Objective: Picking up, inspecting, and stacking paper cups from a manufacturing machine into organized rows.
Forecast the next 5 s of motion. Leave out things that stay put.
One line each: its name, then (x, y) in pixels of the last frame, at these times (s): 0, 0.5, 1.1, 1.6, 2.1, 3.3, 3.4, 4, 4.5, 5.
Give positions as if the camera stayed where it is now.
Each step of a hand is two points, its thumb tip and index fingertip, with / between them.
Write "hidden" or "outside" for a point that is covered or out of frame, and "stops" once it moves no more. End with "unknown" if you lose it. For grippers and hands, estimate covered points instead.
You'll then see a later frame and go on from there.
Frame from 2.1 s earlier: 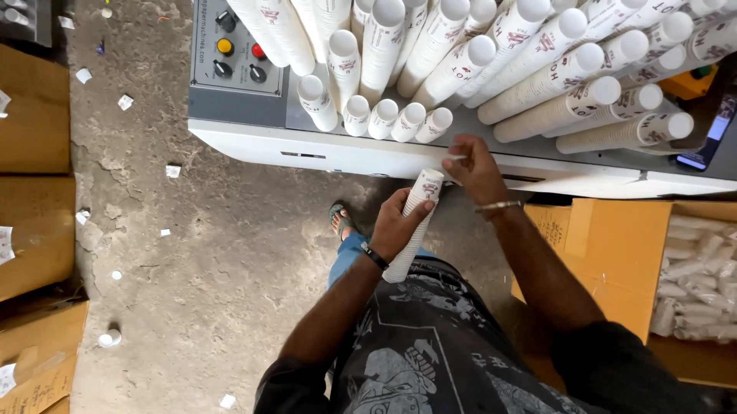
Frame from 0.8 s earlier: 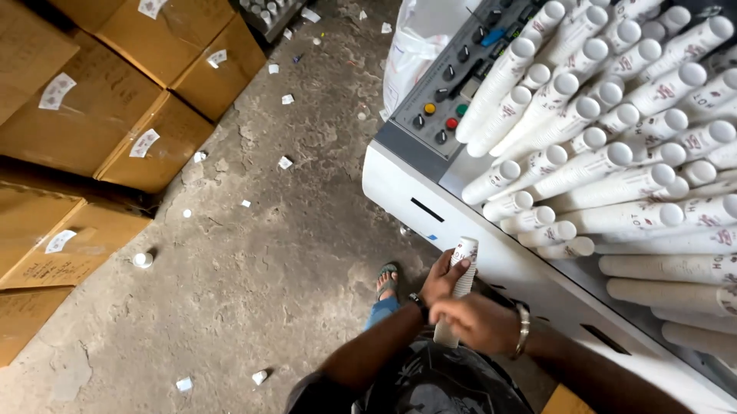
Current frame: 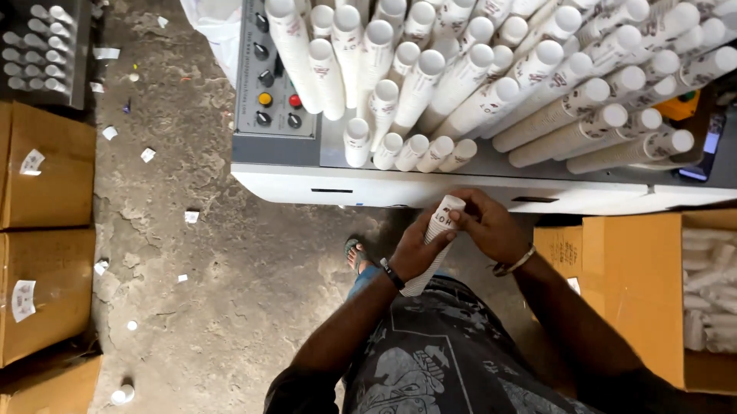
short stack of white paper cups: (433, 245) (430, 246) (434, 244) (434, 244) (477, 239) (479, 155) stops
stack of white paper cups: (357, 143) (357, 143) (357, 143) (357, 143) (357, 143) (473, 222) (505, 239) (474, 254) (495, 247) (475, 278)
left hand: (451, 234)/(444, 203) (446, 222)/(440, 206) (448, 221)/(440, 199) (451, 225)/(443, 203) (480, 274)/(472, 227) (439, 265)/(445, 238) (469, 292)/(476, 265) (480, 222)/(483, 210) (492, 273)/(482, 238) (468, 286)/(476, 281)
right hand: (454, 215)/(451, 195) (468, 163)/(478, 141) (472, 172)/(488, 143) (461, 163)/(473, 142) (479, 250)/(483, 217) (491, 225)/(522, 174) (507, 203)/(528, 167) (508, 161)/(522, 134) (495, 235)/(509, 198) (492, 176)/(511, 155)

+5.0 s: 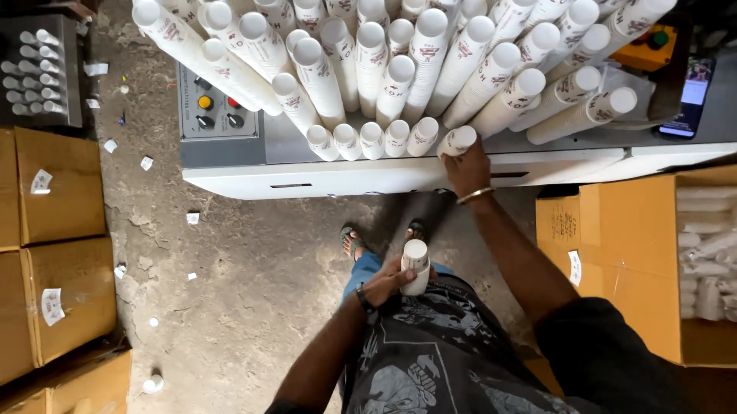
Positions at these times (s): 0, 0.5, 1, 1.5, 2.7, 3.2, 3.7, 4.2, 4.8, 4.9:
stack of white paper cups: (415, 267) (395, 238) (254, 141) (283, 170) (278, 182) (266, 114) stops
short stack of white paper cups: (456, 143) (451, 139) (451, 139) (423, 138) (448, 138) stops
clear plastic sleeve: hidden hidden hidden hidden hidden hidden hidden outside (661, 175) (643, 192)
left hand: (414, 275)/(431, 267) (392, 237)/(397, 229) (284, 149)/(247, 135) (305, 177)/(278, 162) (304, 198)/(284, 175) (292, 141)/(266, 125) (432, 220)/(430, 212) (684, 136)/(704, 91) (637, 231)/(635, 190) (608, 231)/(607, 197)
right hand: (444, 158)/(462, 133) (460, 194)/(474, 166) (445, 226)/(445, 206) (419, 142)/(424, 115) (453, 164)/(464, 143) (481, 204)/(488, 187) (617, 94)/(633, 85) (666, 124)/(660, 128) (629, 218)/(629, 219) (621, 219)/(627, 219)

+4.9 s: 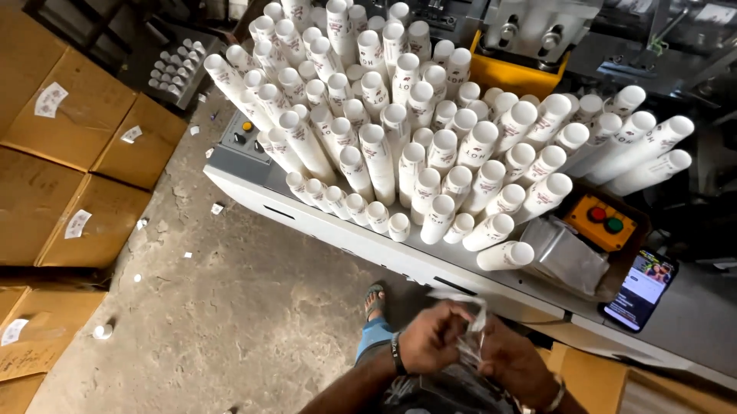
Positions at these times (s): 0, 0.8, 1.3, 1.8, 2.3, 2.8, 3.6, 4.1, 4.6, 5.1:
short stack of white paper cups: (378, 217) (378, 217) (378, 217) (378, 217) (378, 217) (378, 217) (378, 217) (378, 217) (378, 217) (369, 242)
short stack of white paper cups: (398, 227) (398, 227) (385, 261) (460, 358) (555, 358) outside hidden hidden hidden hidden
clear plastic sleeve: (470, 325) (347, 282) (370, 269) (461, 349) (558, 358) outside hidden hidden hidden hidden
clear plastic sleeve: hidden hidden hidden hidden hidden (579, 270) (559, 299) (418, 289) (324, 335) (363, 275)
left hand: (467, 360)/(481, 330) (338, 289)/(340, 292) (384, 269)/(386, 250) (442, 326)/(452, 326) (525, 380)/(547, 335) (551, 285)/(564, 281) (547, 334)/(538, 301) (403, 338)/(411, 326) (298, 328)/(307, 321) (370, 255)/(368, 239)
right hand: (478, 354)/(489, 358) (395, 281)/(395, 292) (401, 246)/(397, 242) (470, 329)/(466, 326) (546, 365)/(555, 351) (589, 315)/(595, 284) (569, 363)/(568, 347) (434, 302)/(429, 292) (351, 323)/(353, 334) (371, 237)/(369, 235)

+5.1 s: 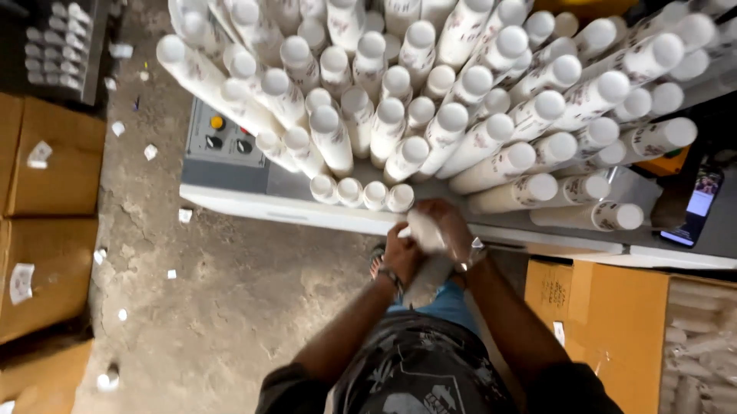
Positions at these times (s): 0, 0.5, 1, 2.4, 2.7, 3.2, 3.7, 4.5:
short stack of white paper cups: (426, 233) (540, 317) (631, 327) hidden hidden hidden hidden hidden
short stack of white paper cups: (400, 198) (400, 198) (400, 198) (400, 198) (400, 198) (405, 197) (513, 342) (636, 328)
clear plastic sleeve: (428, 270) (540, 317) (631, 330) hidden hidden hidden hidden hidden
clear plastic sleeve: hidden hidden hidden (700, 281) (546, 346) (427, 251) (514, 342) (640, 330)
left hand: (427, 246)/(416, 226) (533, 302)/(537, 294) (653, 346)/(652, 288) (692, 326)/(707, 316) (548, 344)/(535, 345) (424, 261)/(427, 242) (456, 304)/(472, 305) (640, 354)/(643, 298)
right hand: (428, 228)/(423, 225) (550, 301)/(550, 299) (621, 329)/(619, 316) (695, 286)/(701, 288) (580, 353)/(572, 347) (420, 206)/(413, 201) (481, 267)/(473, 268) (644, 325)/(639, 316)

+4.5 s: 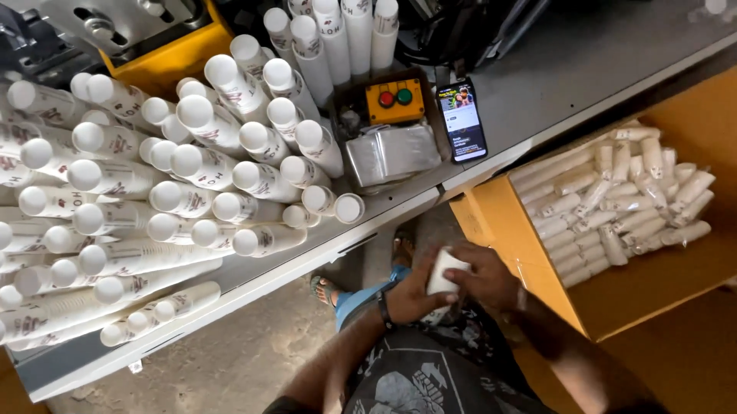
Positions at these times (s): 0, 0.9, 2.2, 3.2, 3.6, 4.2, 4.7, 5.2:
short stack of white paper cups: (446, 274) (716, 210) hidden hidden hidden hidden hidden hidden
short stack of white paper cups: (188, 302) (188, 302) (188, 302) (332, 328) (383, 298) (465, 266) hidden hidden
clear plastic sleeve: (446, 276) (716, 210) hidden hidden hidden hidden hidden hidden
clear plastic sleeve: hidden (431, 180) outside (339, 332) (383, 297) (465, 266) hidden hidden
clear plastic sleeve: hidden hidden hidden hidden hidden hidden (405, 161) (462, 116)
left hand: (453, 298)/(441, 242) (413, 177)/(419, 165) outside (308, 339)/(306, 313) (366, 295)/(363, 286) (455, 278)/(452, 232) (404, 185)/(405, 174) (452, 205)/(426, 175)
right hand: (456, 263)/(454, 256) (435, 188)/(428, 172) (297, 410)/(317, 404) (300, 300)/(302, 301) (383, 281)/(382, 279) (474, 259)/(476, 253) (426, 191)/(410, 161) (516, 148)/(515, 147)

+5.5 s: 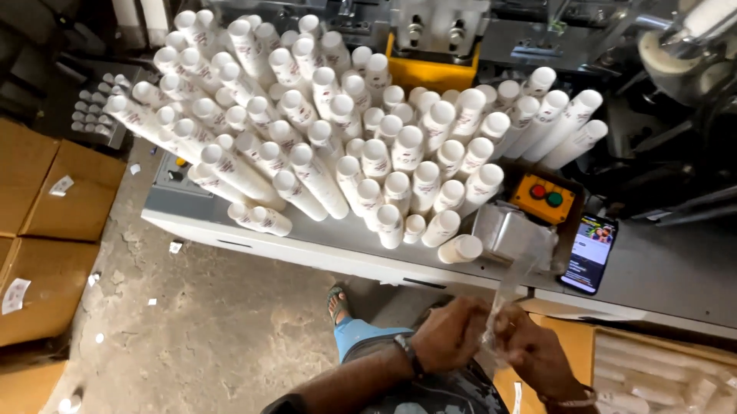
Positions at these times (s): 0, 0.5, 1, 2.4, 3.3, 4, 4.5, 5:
short stack of white paper cups: (271, 221) (271, 221) (271, 221) (420, 317) outside hidden hidden hidden
clear plastic sleeve: (502, 310) (330, 333) (223, 359) (418, 319) outside hidden hidden hidden
clear plastic sleeve: hidden hidden hidden hidden (524, 249) (604, 271) (459, 323) (249, 379)
left hand: (480, 346)/(486, 305) (326, 330)/(329, 325) (176, 348)/(207, 345) (405, 329)/(411, 326) (508, 270)/(519, 265) (568, 329)/(569, 286) (448, 358)/(447, 344) (221, 387)/(236, 371)
right hand: (499, 345)/(500, 348) (347, 317)/(343, 312) (251, 321)/(255, 334) (414, 341)/(413, 337) (530, 279)/(531, 258) (594, 316)/(601, 325) (469, 313)/(472, 304) (266, 357)/(273, 363)

